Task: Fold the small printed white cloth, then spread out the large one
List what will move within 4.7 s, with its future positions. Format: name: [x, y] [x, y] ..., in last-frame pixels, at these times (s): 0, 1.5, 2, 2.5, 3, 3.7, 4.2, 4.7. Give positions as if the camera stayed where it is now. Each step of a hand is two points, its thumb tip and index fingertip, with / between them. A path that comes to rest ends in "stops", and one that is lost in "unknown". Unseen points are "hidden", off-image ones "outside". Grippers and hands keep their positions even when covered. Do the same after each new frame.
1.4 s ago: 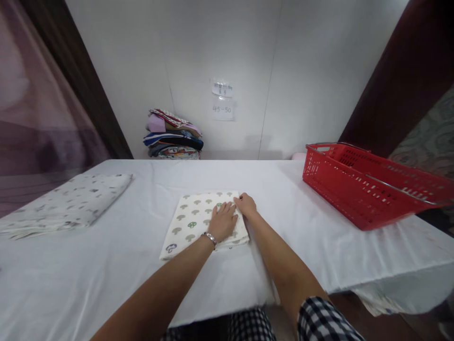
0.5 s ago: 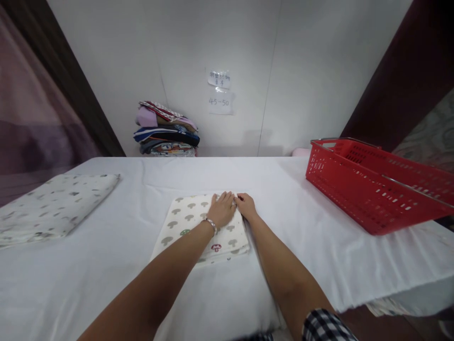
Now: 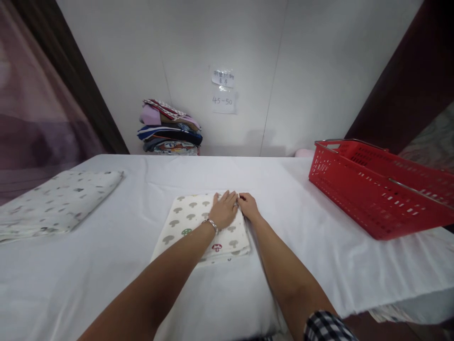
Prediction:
left hand: [236, 205]/[239, 195] [199, 216]/[200, 204] [197, 215]/[199, 204] [199, 215]/[200, 204] [169, 230]/[171, 220] [161, 272]/[168, 255] [185, 267]/[192, 252] [182, 264]/[191, 251]
right hand: [239, 199]/[235, 197] [227, 205]/[229, 194] [199, 214]/[210, 201] [213, 209]/[228, 197] [218, 209]/[226, 200] [221, 260]/[218, 244] [215, 260]/[210, 248] [213, 259]/[208, 249]

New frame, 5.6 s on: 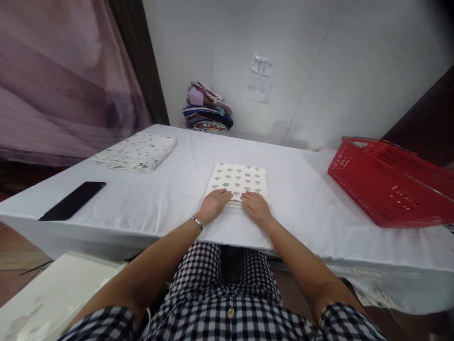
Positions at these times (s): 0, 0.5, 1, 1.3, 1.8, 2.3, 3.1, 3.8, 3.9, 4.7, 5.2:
left hand: [226, 200]/[234, 196] [233, 201]/[238, 195] [222, 201]/[233, 196] [217, 201]/[227, 196] [222, 199]/[228, 194] [229, 200]/[233, 195] [242, 200]/[245, 196] [234, 201]/[244, 197] [234, 201]/[244, 197] [247, 202]/[249, 199] [238, 201]/[248, 197]
right hand: [243, 202]/[238, 198] [240, 202]/[236, 195] [251, 205]/[241, 200] [258, 206]/[248, 200] [255, 205]/[249, 199] [260, 204]/[255, 199] [260, 203]/[254, 199] [265, 205]/[256, 199] [262, 207]/[256, 199] [258, 201]/[253, 198] [263, 202]/[255, 198]

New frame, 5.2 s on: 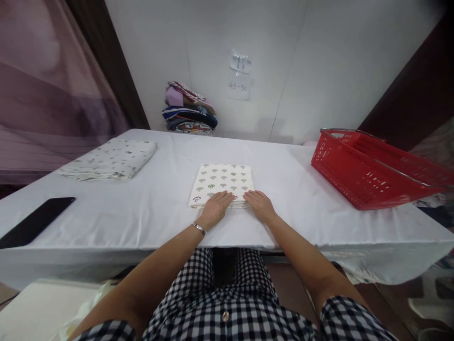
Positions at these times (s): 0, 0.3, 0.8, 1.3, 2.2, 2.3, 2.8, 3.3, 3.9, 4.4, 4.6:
small folded white cloth with mushroom print: [223, 185] [223, 185] [223, 185] [223, 185] [223, 185] [222, 184] [206, 184] [203, 180] stops
left hand: [225, 203]/[235, 197] [216, 205]/[227, 199] [187, 208]/[195, 199] [210, 201]/[212, 195] [203, 193]/[204, 190] [199, 188]/[196, 185] [184, 169]/[182, 164] [223, 197]/[223, 187] [221, 199]/[223, 189] [225, 194]/[223, 193] [227, 189]/[225, 191]
right hand: [250, 200]/[242, 197] [253, 203]/[242, 198] [256, 207]/[242, 199] [241, 205]/[236, 196] [240, 193]/[241, 187] [245, 185]/[245, 181] [235, 195]/[233, 191] [241, 180]/[239, 174] [243, 179]/[239, 179] [242, 180]/[239, 174] [242, 180]/[237, 176]

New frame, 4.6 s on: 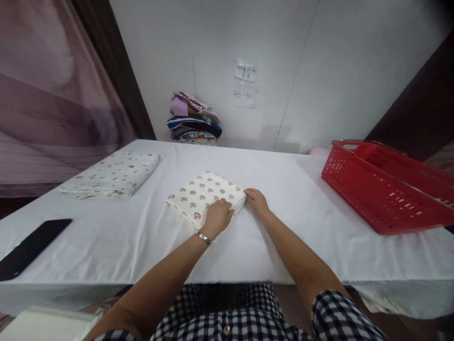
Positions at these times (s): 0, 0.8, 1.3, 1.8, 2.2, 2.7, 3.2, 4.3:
left hand: [232, 209]/[229, 211] [228, 207]/[230, 211] [227, 206]/[230, 209] [218, 195]/[219, 190] [219, 194]/[218, 188] [231, 199]/[231, 195] [223, 197]/[224, 191] [220, 195]/[216, 186]
right hand: [247, 196]/[242, 192] [245, 197]/[240, 196] [243, 198]/[238, 198] [241, 198]/[236, 201] [244, 197]/[237, 199] [244, 199]/[238, 199] [235, 203]/[232, 205] [232, 211]/[228, 214]

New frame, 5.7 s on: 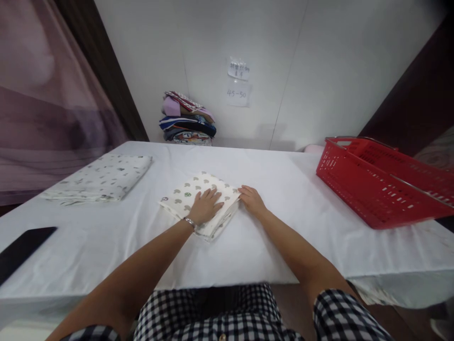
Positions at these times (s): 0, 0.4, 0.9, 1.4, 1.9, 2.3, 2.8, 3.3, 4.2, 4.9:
small folded white cloth with mushroom print: [201, 202] [201, 203] [202, 203] [215, 212] [209, 219] [215, 216] [213, 215] [212, 214] [215, 215] [218, 218]
left hand: [221, 204]/[221, 194] [228, 205]/[228, 195] [229, 206]/[232, 200] [214, 243]/[225, 232] [185, 234]/[181, 225] [185, 245]/[184, 234] [186, 247]/[187, 248] [185, 248]/[186, 249] [193, 241]/[190, 234] [204, 252]/[210, 252]
right hand: [242, 197]/[236, 198] [241, 199]/[235, 198] [239, 188]/[238, 183] [244, 219]/[246, 207] [214, 213]/[215, 196] [215, 216]/[218, 205] [185, 218]/[189, 205] [195, 247]/[186, 233] [211, 252]/[198, 241] [228, 259]/[213, 245]

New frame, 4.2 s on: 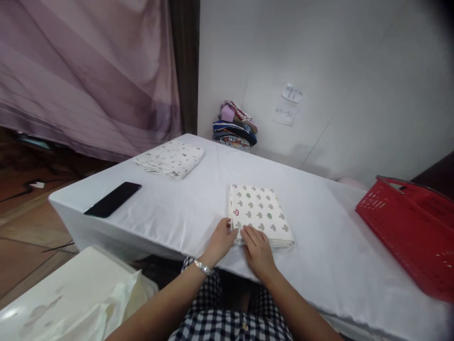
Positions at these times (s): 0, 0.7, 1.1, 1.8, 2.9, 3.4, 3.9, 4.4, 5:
small folded white cloth with mushroom print: [258, 214] [262, 217] [264, 215] [264, 208] [245, 215] [234, 200] [233, 198] [235, 200] [237, 201]
left hand: [236, 230]/[233, 223] [250, 242]/[251, 244] [258, 241]/[262, 241] [237, 208]/[237, 193] [239, 191]/[232, 192] [238, 176]/[237, 168] [258, 221]/[261, 211] [266, 213]/[264, 210] [264, 208]/[261, 212]
right hand: [249, 245]/[240, 231] [263, 257]/[253, 239] [267, 244]/[264, 228] [287, 221]/[286, 210] [277, 201]/[273, 203] [260, 214]/[259, 211] [272, 211]/[270, 213] [271, 214]/[269, 213] [266, 213]/[268, 214]

